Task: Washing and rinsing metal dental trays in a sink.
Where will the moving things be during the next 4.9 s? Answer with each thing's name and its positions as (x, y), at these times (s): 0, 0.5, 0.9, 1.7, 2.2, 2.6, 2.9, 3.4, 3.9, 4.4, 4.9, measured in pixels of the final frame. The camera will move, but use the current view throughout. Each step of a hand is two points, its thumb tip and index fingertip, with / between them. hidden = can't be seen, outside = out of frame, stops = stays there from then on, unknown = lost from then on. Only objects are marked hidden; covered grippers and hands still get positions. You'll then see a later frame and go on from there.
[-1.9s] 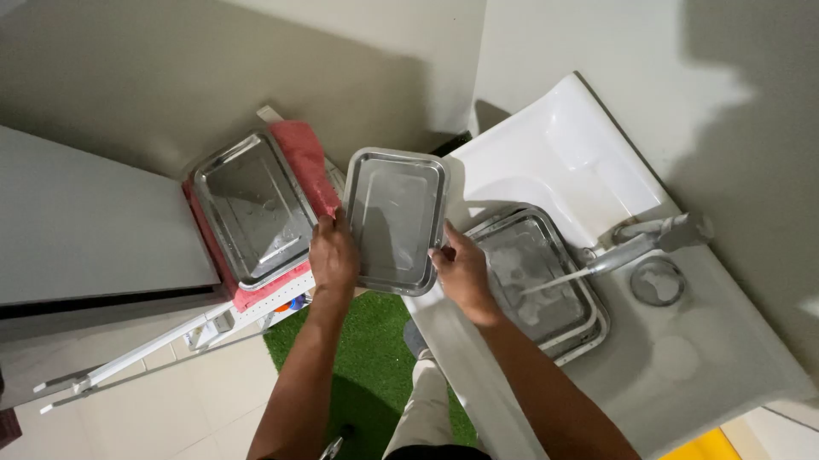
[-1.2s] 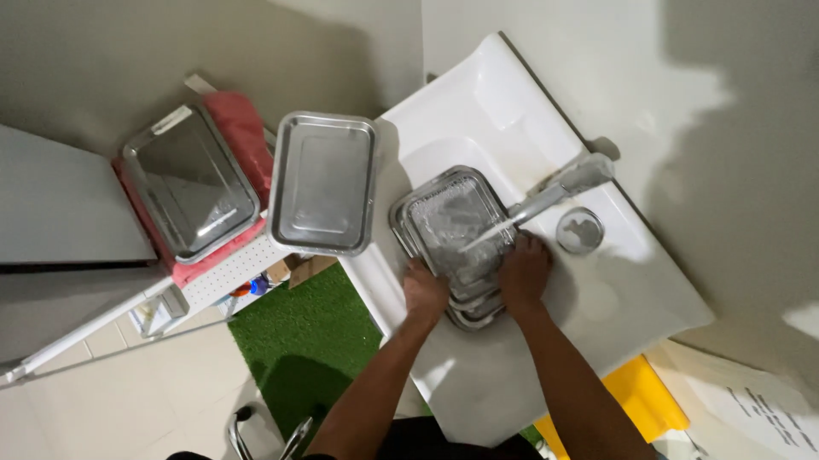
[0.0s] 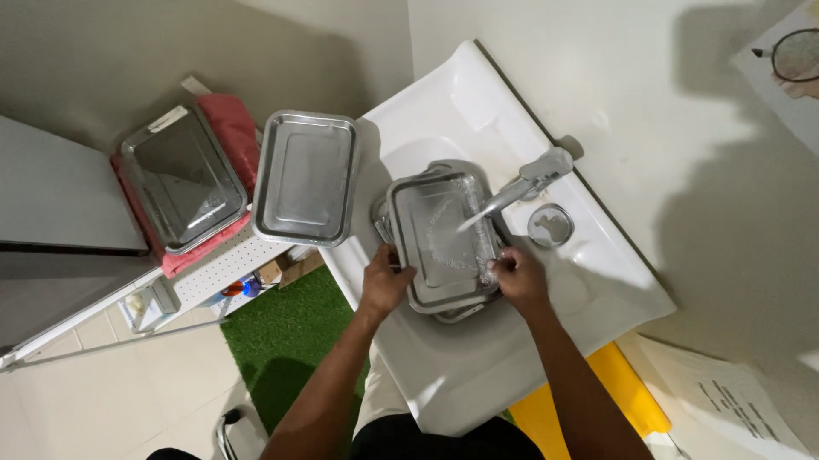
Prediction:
rectangular steel tray: (443, 241) (461, 238) (444, 245) (450, 220) (435, 240) (431, 237) (429, 240) (436, 256) (439, 262) (428, 252) (432, 236)
stack of steel trays: (440, 245) (440, 245) (440, 245) (440, 245) (440, 245) (440, 245) (429, 249) (435, 265) (441, 274) (432, 263) (434, 246)
left hand: (413, 269)/(400, 255) (425, 266)/(419, 251) (419, 269)/(403, 257) (422, 260)/(407, 244) (421, 277)/(392, 262) (420, 259)/(397, 265) (421, 259)/(396, 263) (412, 285)/(420, 286) (410, 289)/(412, 288) (400, 279)/(399, 277) (411, 262)/(412, 258)
right hand: (489, 263)/(501, 257) (502, 253)/(509, 245) (501, 254)/(498, 248) (498, 244)/(500, 233) (485, 253)/(488, 235) (479, 246)/(480, 223) (475, 246)/(478, 230) (483, 219)/(470, 229) (480, 221)/(469, 227) (479, 224)/(469, 226) (492, 237)/(483, 235)

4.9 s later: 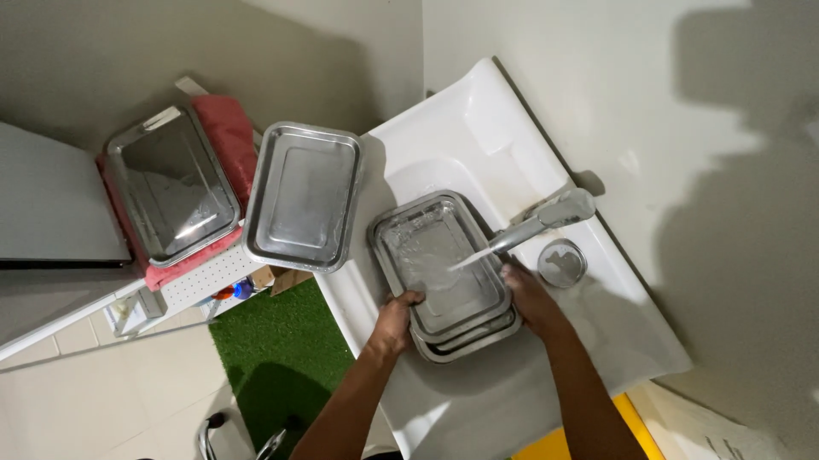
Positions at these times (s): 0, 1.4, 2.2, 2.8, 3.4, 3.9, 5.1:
rectangular steel tray: (444, 268) (450, 266) (439, 256) (449, 249) (448, 256) (442, 258) (453, 263)
left hand: (419, 294)/(420, 286) (415, 299)/(402, 297) (408, 289)/(399, 280) (426, 299)/(412, 265) (399, 281)/(410, 270) (401, 286)/(407, 275) (486, 281)/(481, 268)
right hand: (506, 271)/(496, 267) (496, 275)/(503, 252) (486, 269)/(491, 259) (457, 275)/(480, 242) (411, 288)/(406, 249) (462, 282)/(475, 260) (496, 285)/(497, 269)

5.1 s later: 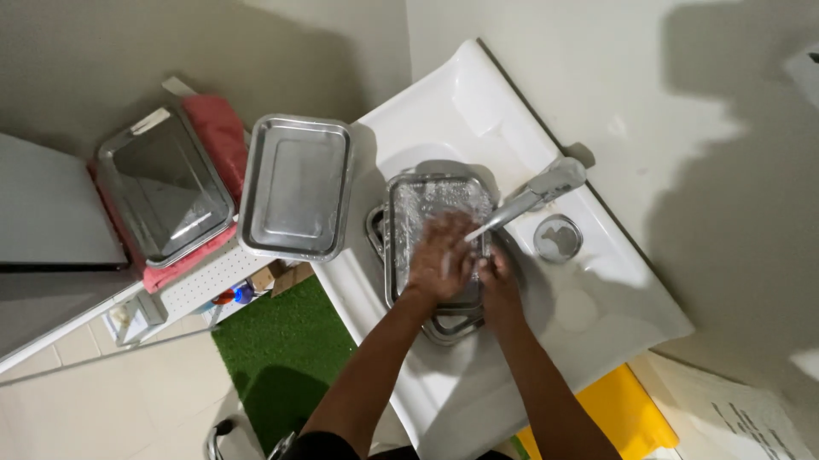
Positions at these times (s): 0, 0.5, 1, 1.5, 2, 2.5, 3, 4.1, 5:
rectangular steel tray: (439, 243) (426, 238) (444, 251) (429, 239) (436, 247) (446, 261) (434, 273) (421, 246) (419, 285)
left hand: (471, 258)/(466, 246) (465, 256)/(453, 215) (478, 245)/(462, 207) (405, 267)/(392, 233) (403, 266)/(410, 265) (407, 267)/(393, 255) (413, 305)/(385, 271) (389, 290)/(377, 270) (365, 287)/(376, 275)
right hand: (482, 262)/(482, 247) (476, 254)/(477, 231) (492, 259)/(485, 249) (476, 244)/(471, 231) (409, 267)/(409, 228) (478, 275)/(502, 236) (482, 284)/(476, 264) (473, 248)/(466, 233) (488, 275)/(484, 264)

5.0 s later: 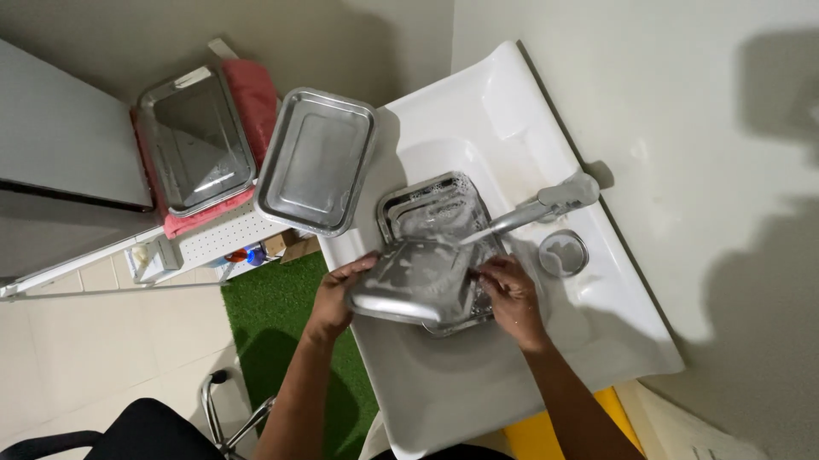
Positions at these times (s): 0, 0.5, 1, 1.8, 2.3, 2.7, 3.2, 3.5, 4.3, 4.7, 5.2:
rectangular steel tray: (412, 279) (442, 260) (462, 259) (440, 253) (447, 241) (457, 246) (448, 255) (442, 250) (445, 260) (423, 272) (416, 227)
left hand: (360, 272)/(372, 262) (394, 273)/(389, 240) (416, 266)/(417, 251) (394, 266)/(387, 239) (400, 250)/(399, 227) (409, 258)/(408, 240) (395, 259)/(391, 240) (393, 257)/(388, 233) (394, 266)/(388, 244) (376, 288)/(380, 267) (343, 266)/(349, 252)
right hand: (481, 280)/(479, 269) (491, 272)/(490, 246) (509, 265)/(513, 233) (490, 258)/(493, 226) (500, 247)/(502, 220) (507, 242)/(508, 218) (501, 251)/(496, 234) (495, 254)/(495, 231) (498, 262)/(492, 239) (469, 269)/(465, 243) (491, 233)/(485, 214)

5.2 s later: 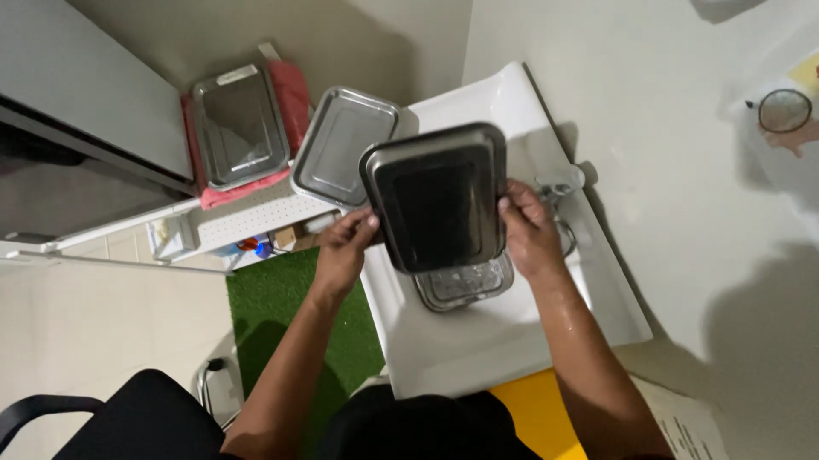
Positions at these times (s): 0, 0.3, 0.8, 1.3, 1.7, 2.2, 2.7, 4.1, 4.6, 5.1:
rectangular steel tray: (436, 198) (454, 179) (449, 177) (434, 204) (389, 233) (345, 138) stops
rectangular steel tray: (463, 273) (463, 273) (463, 273) (463, 273) (463, 273) (463, 273) (463, 273) (447, 251) (456, 242) (453, 222)
left hand: (374, 221)/(379, 211) (381, 201)/(388, 188) (375, 198)/(382, 186) (381, 225)/(389, 226) (327, 225)/(338, 214) (298, 139)/(299, 122) (337, 159)/(345, 154) (435, 259)/(419, 257) (423, 240)/(415, 233) (418, 229)/(414, 223)
right hand: (501, 202)/(498, 186) (523, 191)/(519, 170) (526, 193)/(521, 166) (500, 209)/(495, 193) (457, 248)/(439, 236) (379, 168)/(387, 145) (394, 175)/(399, 154) (486, 235)/(492, 228) (500, 243)/(501, 237) (495, 234)/(500, 217)

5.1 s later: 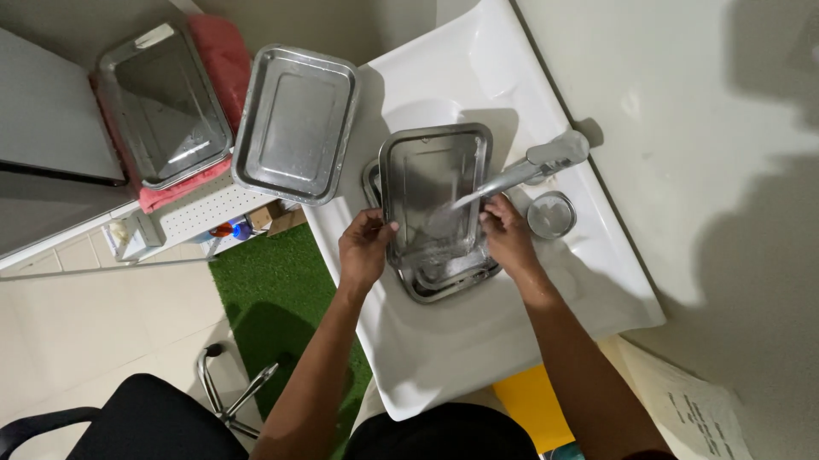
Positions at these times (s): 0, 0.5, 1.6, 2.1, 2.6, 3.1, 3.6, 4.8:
rectangular steel tray: (435, 195) (428, 225) (424, 221) (430, 238) (421, 236) (437, 234) (434, 238) (435, 211)
left hand: (394, 225)/(388, 218) (383, 227)/(375, 220) (397, 249)/(383, 243) (387, 246)/(371, 217) (391, 230)/(401, 224) (385, 218)/(384, 214) (384, 218)/(391, 215) (382, 199)/(384, 184)
right hand: (483, 215)/(486, 193) (477, 235)/(475, 217) (473, 223)/(471, 203) (470, 235)/(467, 222) (436, 278)/(443, 248) (490, 241)/(480, 234) (492, 244)/(485, 238) (493, 226)/(490, 212)

